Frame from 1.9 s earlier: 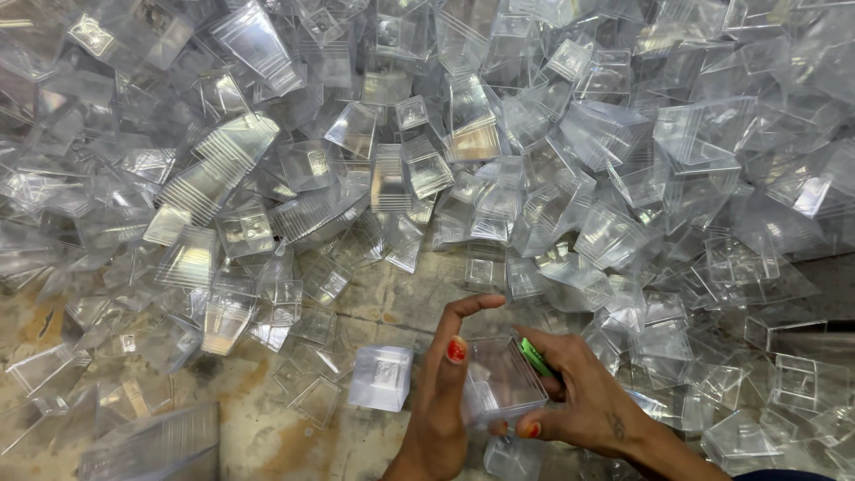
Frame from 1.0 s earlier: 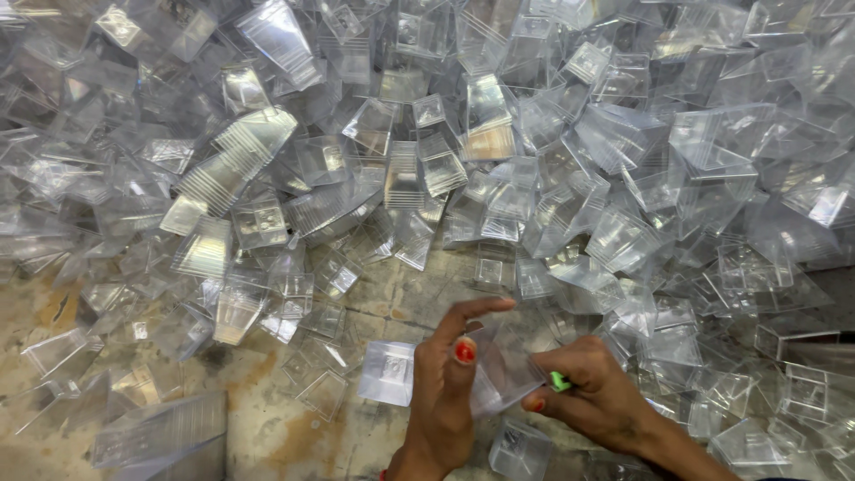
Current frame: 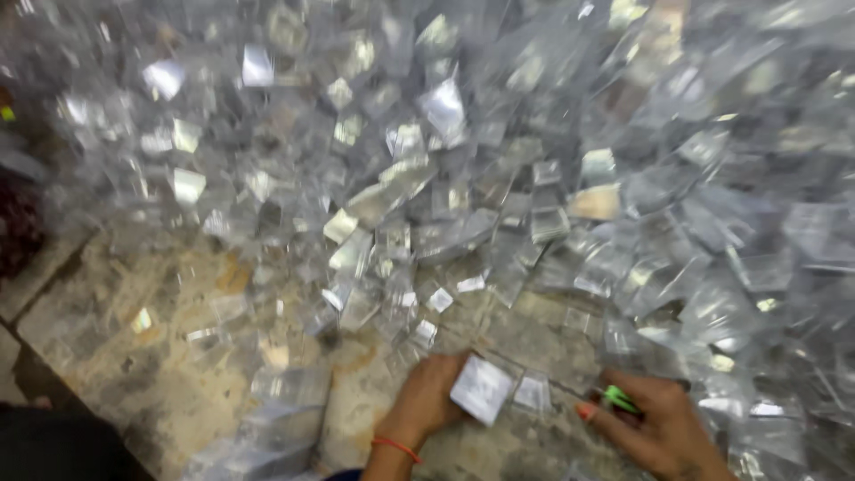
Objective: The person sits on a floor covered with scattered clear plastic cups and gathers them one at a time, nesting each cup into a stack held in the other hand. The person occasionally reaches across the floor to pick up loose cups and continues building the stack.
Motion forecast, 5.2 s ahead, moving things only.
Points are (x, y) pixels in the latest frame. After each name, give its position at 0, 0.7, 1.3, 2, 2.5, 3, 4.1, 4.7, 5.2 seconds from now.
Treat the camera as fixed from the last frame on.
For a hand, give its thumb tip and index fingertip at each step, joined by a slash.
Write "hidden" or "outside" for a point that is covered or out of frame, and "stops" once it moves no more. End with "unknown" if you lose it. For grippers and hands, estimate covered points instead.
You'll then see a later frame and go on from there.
green utility knife: (619, 398) (624, 351) (629, 372) (629, 369) (631, 370) (628, 371) (624, 371) stops
tall stack of clear plastic cups: (482, 389) (559, 366) (577, 367) (585, 367) (588, 369) (584, 368) (578, 368) stops
left hand: (481, 409)/(483, 364) (549, 395)/(543, 359) (538, 368)/(575, 357) (546, 384)/(588, 357) (549, 380)/(586, 353) (544, 382)/(581, 353) (546, 368)/(585, 356) (542, 361)/(583, 357) (542, 367)/(574, 357)
right hand: (584, 411)/(601, 407) (599, 343)/(590, 320) (616, 338)/(596, 309) (616, 364)/(603, 301) (617, 368)/(606, 299) (612, 368)/(603, 300) (606, 369)/(601, 300) (603, 370)/(597, 301) (600, 362)/(595, 300)

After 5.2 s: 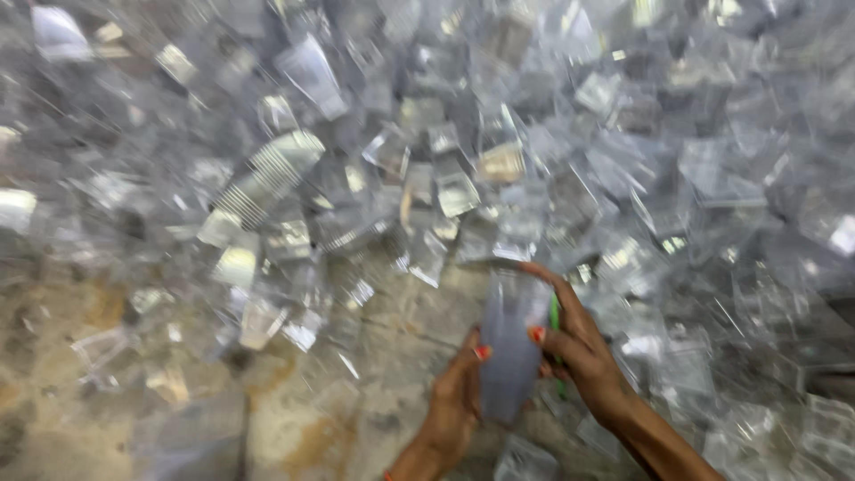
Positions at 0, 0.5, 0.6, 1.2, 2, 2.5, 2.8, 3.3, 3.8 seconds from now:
left hand: (480, 348)/(512, 329) (475, 346)/(501, 321) (475, 349)/(500, 324) (478, 347)/(501, 324) (475, 358)/(502, 328) (478, 369)/(508, 323) (484, 385)/(509, 319) (484, 374)/(510, 327) (483, 367)/(506, 324)
right hand: (535, 333)/(525, 268) (508, 348)/(523, 259) (508, 357)/(523, 264) (508, 358)/(523, 263) (506, 364)/(517, 268) (516, 358)/(526, 264) stops

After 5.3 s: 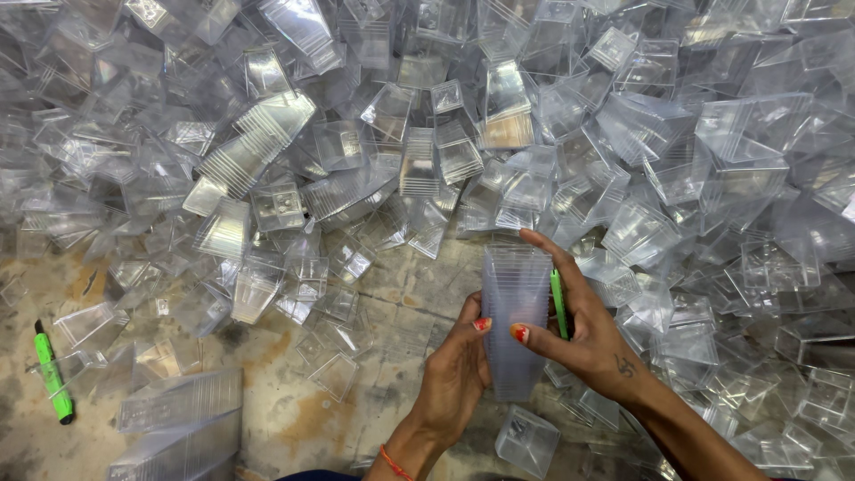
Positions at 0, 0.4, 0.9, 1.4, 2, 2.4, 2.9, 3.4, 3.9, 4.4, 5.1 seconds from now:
green utility knife: (558, 303) (557, 306) (556, 310) (554, 311) (550, 312) (547, 313) (544, 316) (539, 320) (537, 324) (576, 320) (600, 293)
tall stack of clear plastic cups: (516, 322) (513, 323) (512, 326) (509, 327) (506, 329) (503, 330) (501, 335) (496, 338) (489, 341) (490, 350) (482, 352)
left hand: (484, 321)/(510, 294) (478, 316)/(507, 293) (475, 311)/(507, 294) (471, 306)/(506, 296) (467, 303)/(503, 300) (468, 305)/(499, 295) (464, 305)/(498, 300) (457, 303)/(500, 307) (455, 305)/(496, 306) (487, 320)/(483, 298) (475, 301)/(483, 276)
right hand: (517, 337)/(526, 235) (516, 339)/(525, 238) (513, 344)/(524, 239) (512, 346)/(520, 240) (505, 346)/(513, 243) (505, 350)/(512, 246) (502, 354)/(508, 248) (498, 360)/(500, 254) (489, 360)/(494, 255) (529, 321)/(521, 315) (563, 289)/(555, 298)

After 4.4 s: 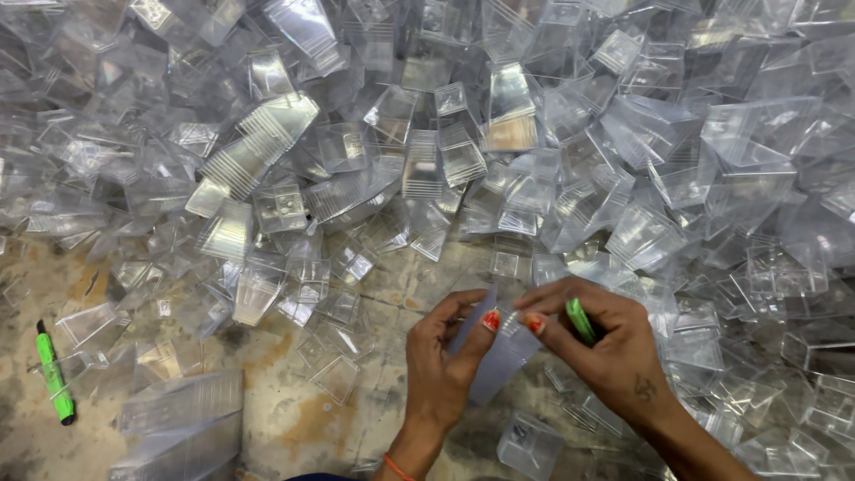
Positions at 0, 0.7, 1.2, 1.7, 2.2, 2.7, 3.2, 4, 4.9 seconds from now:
green utility knife: (581, 321) (606, 294) (596, 299) (564, 314) (565, 324) (574, 360) (554, 348) (617, 231) (641, 349)
tall stack of clear plastic cups: (494, 350) (487, 352) (427, 380) outside hidden hidden hidden hidden hidden
short stack of clear plastic cups: hidden hidden hidden hidden hidden hidden hidden (498, 330) (521, 360)
clear plastic cup: hidden hidden hidden hidden hidden hidden hidden (578, 198) (581, 332)
left hand: (492, 321)/(487, 298) (479, 302)/(487, 276) (382, 362)/(444, 331) outside outside outside (430, 474)/(409, 419) (497, 316)/(499, 295) (520, 338)/(536, 315)
right hand: (534, 322)/(526, 316) (568, 290)/(560, 299) (564, 294)/(569, 284) (546, 320)/(552, 302) (543, 333)/(560, 320) (542, 362)/(556, 349) (526, 354)/(524, 342) (584, 234)/(592, 216) (606, 323)/(595, 327)

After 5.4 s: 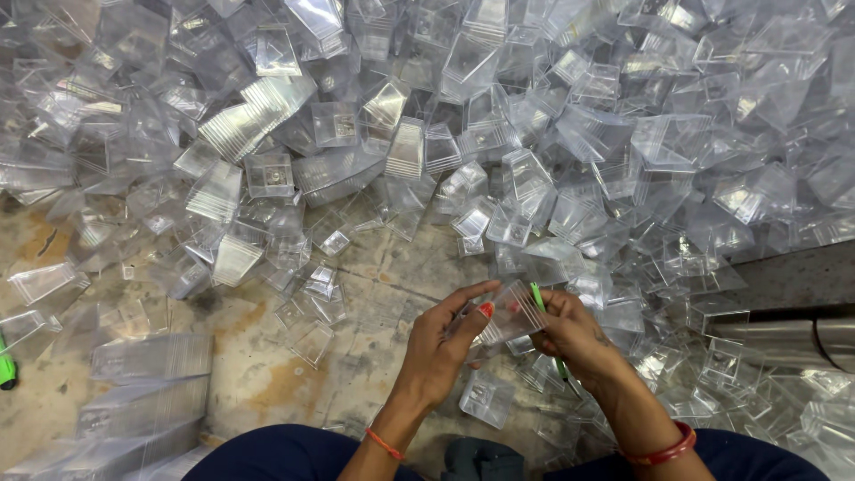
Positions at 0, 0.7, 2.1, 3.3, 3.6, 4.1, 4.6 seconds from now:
green utility knife: (548, 325) (534, 328) (584, 280) (553, 318) (512, 328) (476, 202) (500, 242)
short stack of clear plastic cups: (492, 321) (487, 327) (495, 338) (491, 344) (474, 338) (466, 322) (464, 311)
left hand: (487, 311)/(497, 286) (475, 313)/(489, 288) (500, 309)/(500, 306) (501, 327)/(497, 330) (483, 307)/(481, 288) (465, 284)/(466, 276) (458, 277)/(460, 259)
right hand: (520, 307)/(511, 312) (501, 312)/(496, 318) (543, 290)/(536, 273) (530, 306)/(509, 299) (494, 331)/(486, 339) (475, 208)/(480, 194) (486, 262)/(492, 249)

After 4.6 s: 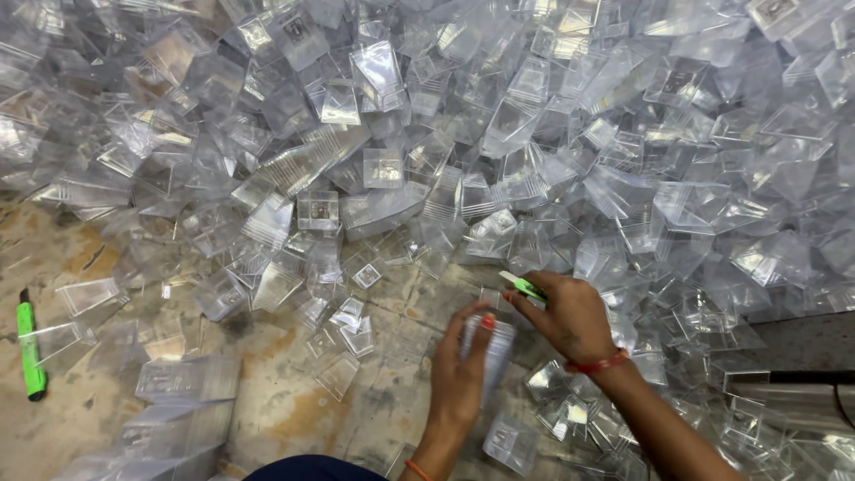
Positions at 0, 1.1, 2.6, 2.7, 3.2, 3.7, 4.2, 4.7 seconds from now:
green utility knife: (524, 287) (453, 226) (566, 334) (564, 333) (567, 333) (571, 338) (571, 340) (567, 326)
short stack of clear plastic cups: (488, 354) (438, 345) (508, 377) (507, 377) (508, 380) (509, 380) (511, 380) (502, 371)
left hand: (486, 320)/(484, 302) (403, 319)/(419, 305) (517, 356)/(508, 359) (516, 356)/(507, 356) (520, 356)/(508, 355) (522, 357)/(509, 357) (523, 357)/(504, 357) (503, 338)/(492, 312)
right hand: (509, 307)/(514, 293) (426, 229)/(443, 228) (541, 340)/(530, 329) (541, 340)/(530, 332) (547, 338)/(533, 331) (552, 334)/(532, 334) (558, 332)/(535, 330) (539, 321)/(522, 328)

